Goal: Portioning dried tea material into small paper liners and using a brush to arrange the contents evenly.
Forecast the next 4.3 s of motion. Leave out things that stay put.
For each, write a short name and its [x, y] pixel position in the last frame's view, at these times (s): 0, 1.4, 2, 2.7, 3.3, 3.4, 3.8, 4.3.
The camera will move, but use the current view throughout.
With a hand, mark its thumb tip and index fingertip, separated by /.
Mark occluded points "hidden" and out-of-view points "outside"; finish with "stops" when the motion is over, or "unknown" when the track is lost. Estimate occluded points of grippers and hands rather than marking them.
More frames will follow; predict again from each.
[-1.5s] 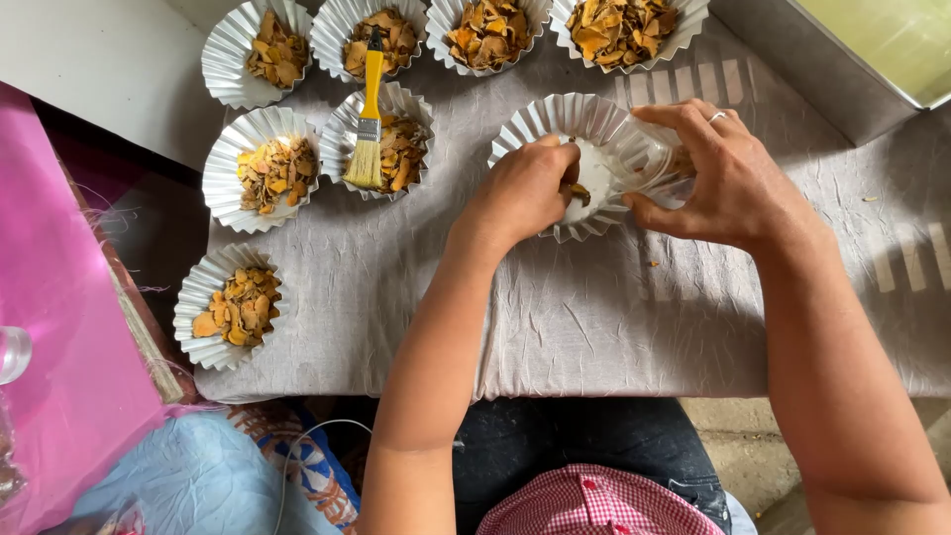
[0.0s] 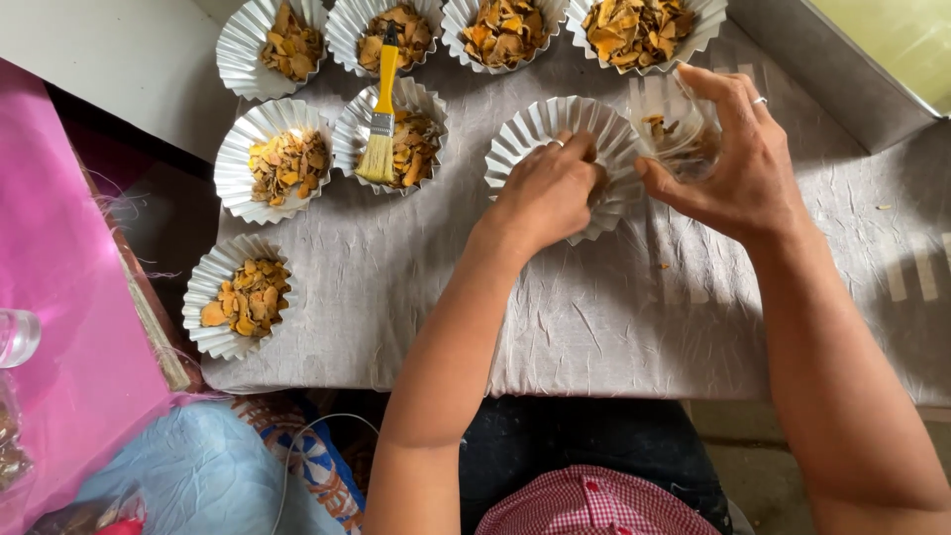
clear plastic cup: [676, 125] [634, 156] [634, 155] [638, 148] [635, 150] stops
left hand: [587, 199]/[581, 207] [544, 185]/[552, 183] [585, 141]/[609, 122] [536, 188]/[557, 188] [521, 176]/[555, 140] [559, 133]/[558, 136] [549, 135]/[545, 135] [557, 120]/[558, 131]
right hand: [641, 166]/[685, 71] [609, 207]/[620, 112] [601, 193]/[624, 102] [612, 182]/[637, 93] [612, 188]/[635, 97] [608, 191]/[631, 99] [605, 193]/[630, 98] [604, 199]/[626, 103]

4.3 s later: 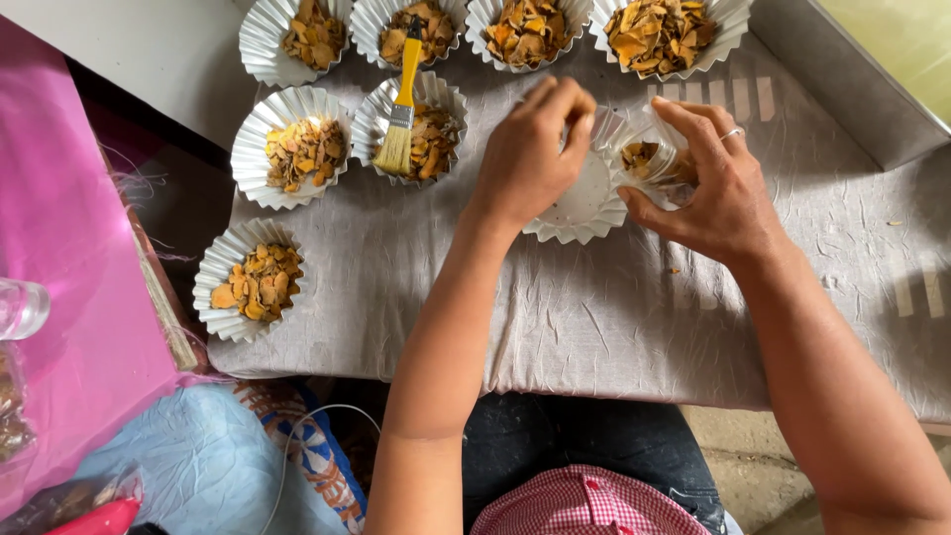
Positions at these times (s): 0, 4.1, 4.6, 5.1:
large fluted metal tin: [568, 172] [568, 172] [564, 172] [757, 148]
left hand: [582, 119]/[583, 130] [461, 351]/[440, 324] [542, 247]/[547, 224] [497, 211]/[506, 163]

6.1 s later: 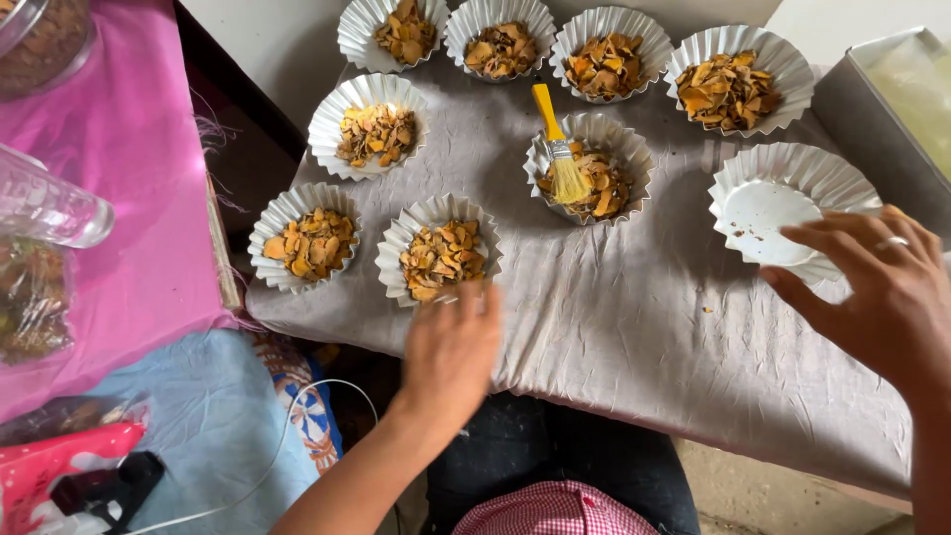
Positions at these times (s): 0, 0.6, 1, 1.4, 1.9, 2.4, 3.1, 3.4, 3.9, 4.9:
yellow-handled brush: [556, 140] [556, 140] [556, 140] [629, 152] [609, 103] [616, 104] [623, 88] [626, 93] [561, 69] [607, 107]
fluted tin of dried slices: [588, 169] [633, 188] [654, 182] [661, 184] [648, 186] [637, 188] [635, 200] [638, 203] [637, 159] [637, 159]
fluted tin of dried slices: [440, 253] [482, 179] [501, 135] [493, 141] stops
left hand: [472, 326]/[488, 281] [468, 236]/[464, 232] [524, 185]/[517, 169] [633, 163]/[606, 167] [608, 119]/[599, 144] [615, 112]/[624, 137] [616, 110]/[627, 135] [616, 112]/[630, 129] [567, 95]/[584, 95] [608, 117]/[597, 109]
right hand: [764, 284]/[783, 233] [639, 256]/[663, 224] [676, 258]/[678, 231] [667, 253]/[662, 241] [652, 291]/[674, 181] [646, 276]/[643, 126] [625, 298]/[646, 137] [619, 298]/[646, 138] [639, 199]/[693, 90] [662, 175]/[671, 129]

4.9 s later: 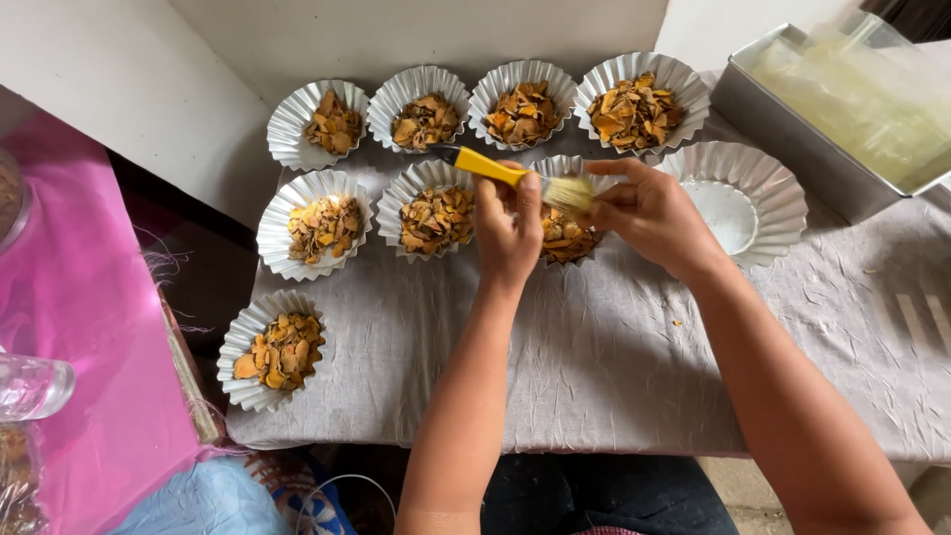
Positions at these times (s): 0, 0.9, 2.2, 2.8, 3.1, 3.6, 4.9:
yellow-handled brush: [513, 175] [468, 169] [459, 167] [489, 175] [480, 172] stops
left hand: [523, 173]/[514, 166] [490, 168]/[475, 162] [484, 165]/[468, 160] [510, 171]/[497, 166] [501, 169]/[489, 169] [489, 169]/[478, 169] [502, 172]/[487, 166]
right hand: [590, 213]/[587, 168] [548, 210]/[551, 204] [581, 179]/[568, 179] [572, 178]/[574, 175] [681, 154]/[690, 144] [552, 233]/[544, 229] [568, 242]/[565, 237]

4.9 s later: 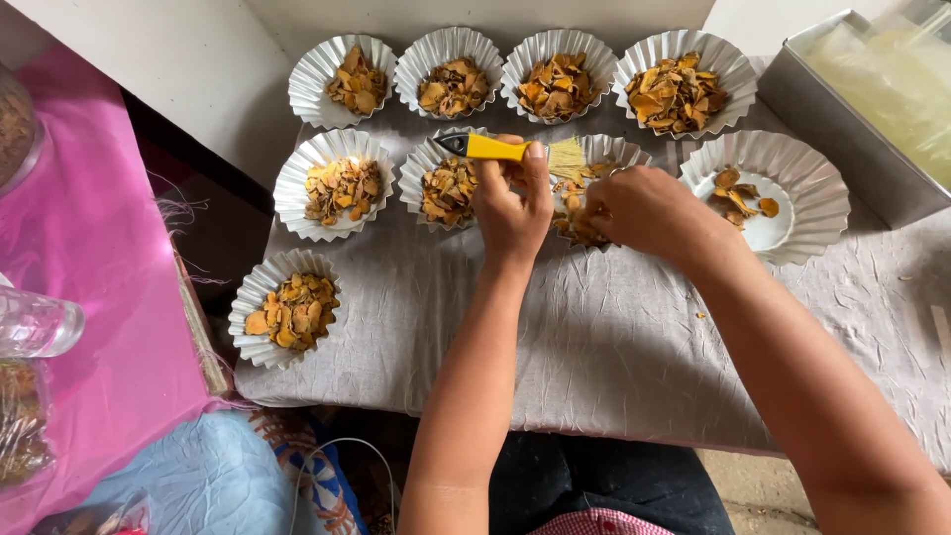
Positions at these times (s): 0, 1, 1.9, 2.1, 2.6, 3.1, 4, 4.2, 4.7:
yellow-handled brush: [510, 150] [508, 153] [517, 153] [529, 155] [505, 147] [507, 146] [500, 145] [509, 148] [494, 146]
right hand: [594, 227]/[591, 222] [620, 199]/[610, 182] [627, 147]/[627, 154] [656, 137]/[658, 142] [704, 158]/[703, 158] [602, 213]/[607, 212] [679, 129]/[680, 122] [740, 176]/[738, 165] [706, 162]/[688, 176]

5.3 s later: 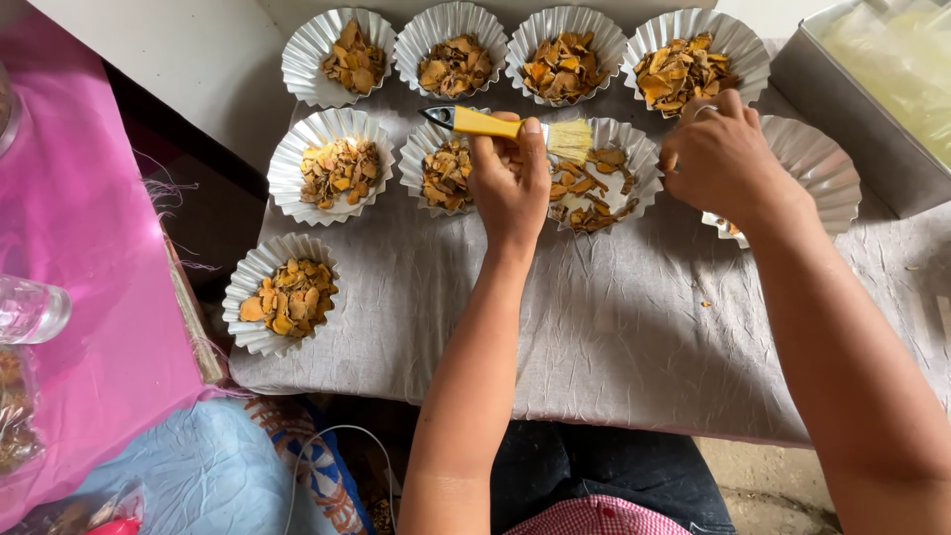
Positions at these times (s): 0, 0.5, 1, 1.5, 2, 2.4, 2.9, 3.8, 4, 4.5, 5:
yellow-handled brush: [505, 128] [562, 139] [527, 134] [519, 135] [559, 155] [541, 145] [527, 145] [533, 142] [531, 140] [531, 148] [529, 139]
left hand: [532, 128]/[522, 126] [580, 142]/[570, 137] [558, 133]/[541, 123] [543, 131]/[524, 122] [590, 148]/[571, 133] [569, 142]/[558, 133] [554, 142]/[541, 135] [556, 136]/[543, 135] [555, 135]/[542, 133] [565, 147]/[554, 138] [558, 139]/[545, 132]
right hand: [674, 181]/[664, 166] [691, 178]/[690, 165] [765, 194]/[773, 186] [599, 201]/[602, 194] [621, 161]/[615, 146] [660, 162]/[647, 146] [626, 188]/[622, 171] [613, 200]/[622, 197] [609, 198]/[616, 193] [642, 162]/[636, 151] [745, 181]/[744, 170]

